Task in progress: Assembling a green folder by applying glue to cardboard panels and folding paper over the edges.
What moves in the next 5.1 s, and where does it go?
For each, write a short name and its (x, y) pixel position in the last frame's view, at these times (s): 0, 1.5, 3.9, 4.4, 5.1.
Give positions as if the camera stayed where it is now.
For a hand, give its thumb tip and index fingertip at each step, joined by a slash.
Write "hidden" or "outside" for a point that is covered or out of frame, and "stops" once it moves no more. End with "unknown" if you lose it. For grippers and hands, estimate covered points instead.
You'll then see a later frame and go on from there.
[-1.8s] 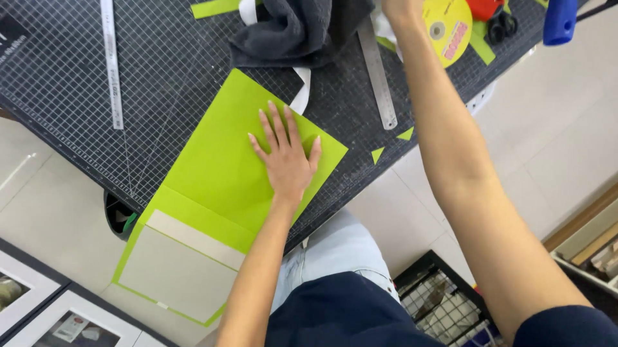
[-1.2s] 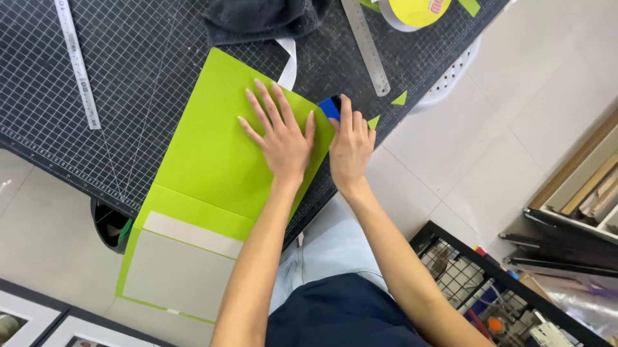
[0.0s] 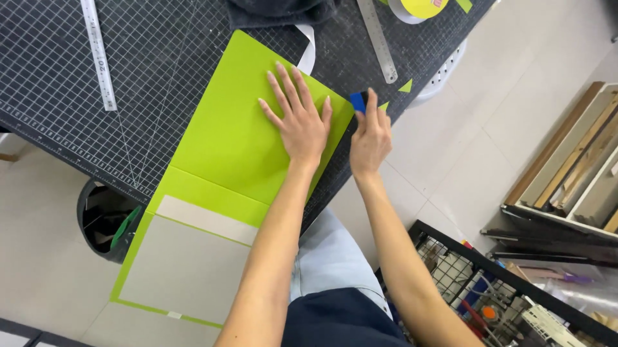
dark gray cloth: (282, 12) (282, 12) outside (370, 11) (341, 27)
blue squeegee with black edge: (359, 103) (348, 90) outside outside outside
left hand: (328, 95)/(293, 68) (328, 98)/(295, 69) (334, 104)/(309, 79) (314, 95)/(287, 70) (291, 103)/(279, 80)
right hand: (361, 111)/(372, 91) (350, 93)/(369, 72) (296, 4)/outside (387, 63)/(375, 61) (363, 79)/(364, 81)

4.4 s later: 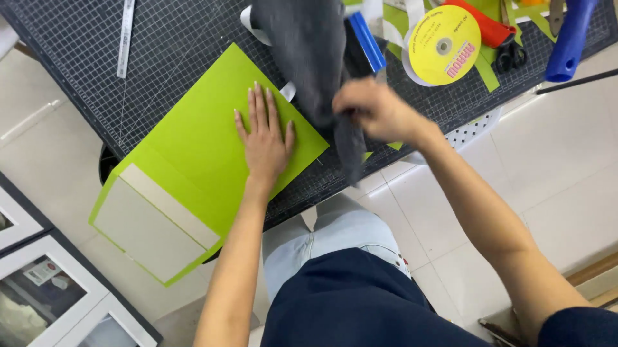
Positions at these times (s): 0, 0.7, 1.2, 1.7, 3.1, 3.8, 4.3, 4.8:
green cardboard folder with white ribbon ties: (201, 169) (201, 169) (203, 171) (221, 189) (200, 270) (317, 192) (345, 223) (340, 217)
dark gray cloth: (314, 67) (299, 66) outside stops
left hand: (291, 121)/(271, 91) (268, 121)/(260, 98) (265, 109)/(221, 74) (281, 128)/(256, 105) outside (220, 126)/(253, 127) (468, 258)/(461, 241) (498, 261)/(488, 242)
right hand: (352, 117)/(334, 112) (338, 123)/(337, 126) (305, 62)/(295, 58) (313, 174)/(322, 162) outside (467, 346)/(449, 295) (510, 270)/(483, 245) (542, 280)/(523, 270)

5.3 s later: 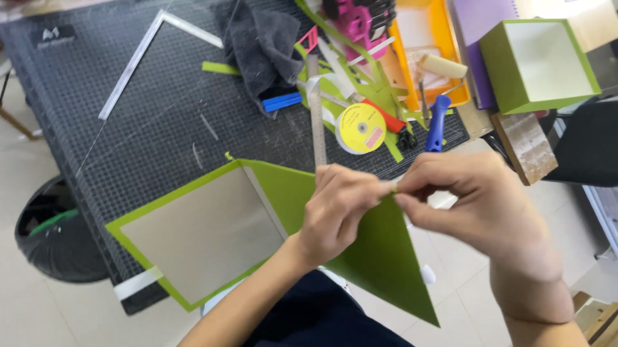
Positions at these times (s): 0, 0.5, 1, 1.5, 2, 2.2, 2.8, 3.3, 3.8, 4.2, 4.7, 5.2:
green cardboard folder with white ribbon ties: (288, 220) (303, 238) (297, 229) (280, 223) (285, 224) (281, 228) (253, 228) (251, 231) (250, 236) (247, 228) (216, 245) (197, 263)
wooden-handled glue brush: (424, 102) (434, 93) (443, 83) (433, 73) (454, 65) (530, 119) (418, 267) (406, 274) (418, 273) (513, 248) (454, 150) (425, 102)
left hand: (371, 196)/(391, 186) (376, 184)/(397, 184) (361, 168)/(374, 170) (342, 155)/(355, 163) (346, 143)/(362, 143) (332, 141)/(339, 138) (355, 184)/(323, 179) (354, 189)/(326, 186) (361, 192)/(337, 194) (345, 173)/(325, 167) (252, 135)/(240, 129) (234, 142)/(216, 136)
right hand: (396, 198)/(403, 206) (422, 125)/(425, 103) (444, 80)/(441, 79) (424, 74)/(422, 68) (439, 60)/(442, 56) (510, 103)/(512, 100) (401, 276)/(411, 263) (390, 271)/(396, 259) (406, 272)/(413, 263) (506, 224)/(506, 226) (401, 86)/(397, 72) (262, 106)/(258, 101)

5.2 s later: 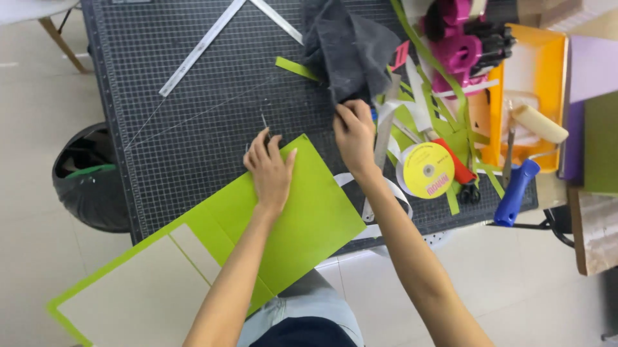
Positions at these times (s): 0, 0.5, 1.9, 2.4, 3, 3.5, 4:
dark gray cloth: (348, 50) (327, 74) (317, 51) stops
blue squeegee with black edge: (374, 114) (374, 114) (304, 139) (305, 146) (302, 145) (301, 147) (298, 125)
right hand: (336, 115)/(333, 110) (316, 149)/(312, 149) (322, 141)/(306, 139) (321, 146)/(305, 140) (319, 148)/(303, 139) (316, 148)/(301, 141) (309, 125)/(297, 120)

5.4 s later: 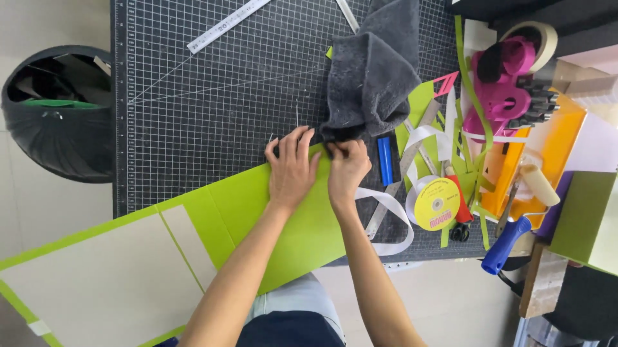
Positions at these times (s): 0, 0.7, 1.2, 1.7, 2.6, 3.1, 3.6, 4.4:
green cardboard folder with white ribbon ties: (208, 241) (208, 241) (208, 241) (208, 241) (208, 241) (192, 260) (183, 264) (197, 242)
blue squeegee with black edge: (387, 160) (387, 160) (385, 155) (321, 168) (311, 163) (320, 146) (311, 152) (233, 156)
left hand: (320, 152)/(313, 131) (321, 153)/(314, 132) (321, 155)/(313, 134) (303, 151)/(309, 131) (307, 160)/(297, 135) (308, 162)/(294, 136) (301, 162)/(296, 141) (220, 206)/(195, 172)
right hand: (331, 146)/(336, 150) (332, 139)/(341, 141) (380, 143)/(396, 138) (333, 186)/(327, 170) (325, 180)/(311, 162) (326, 167)/(313, 152) (324, 174)/(310, 157) (244, 156)/(248, 136)

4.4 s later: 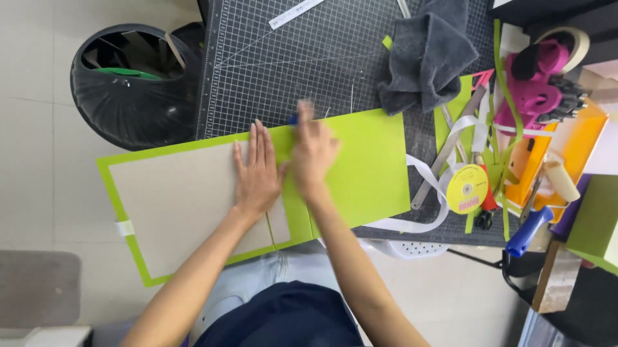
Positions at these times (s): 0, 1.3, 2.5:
green cardboard folder with white ribbon ties: (266, 191) (270, 165) (295, 168)
blue squeegee with black edge: (296, 121) (420, 91) (302, 198)
left hand: (289, 161)/(269, 129) (263, 136)/(256, 106) (276, 129)/(278, 102)
right hand: (309, 121)/(317, 102) (418, 92)/(434, 87) (317, 204)/(327, 192)

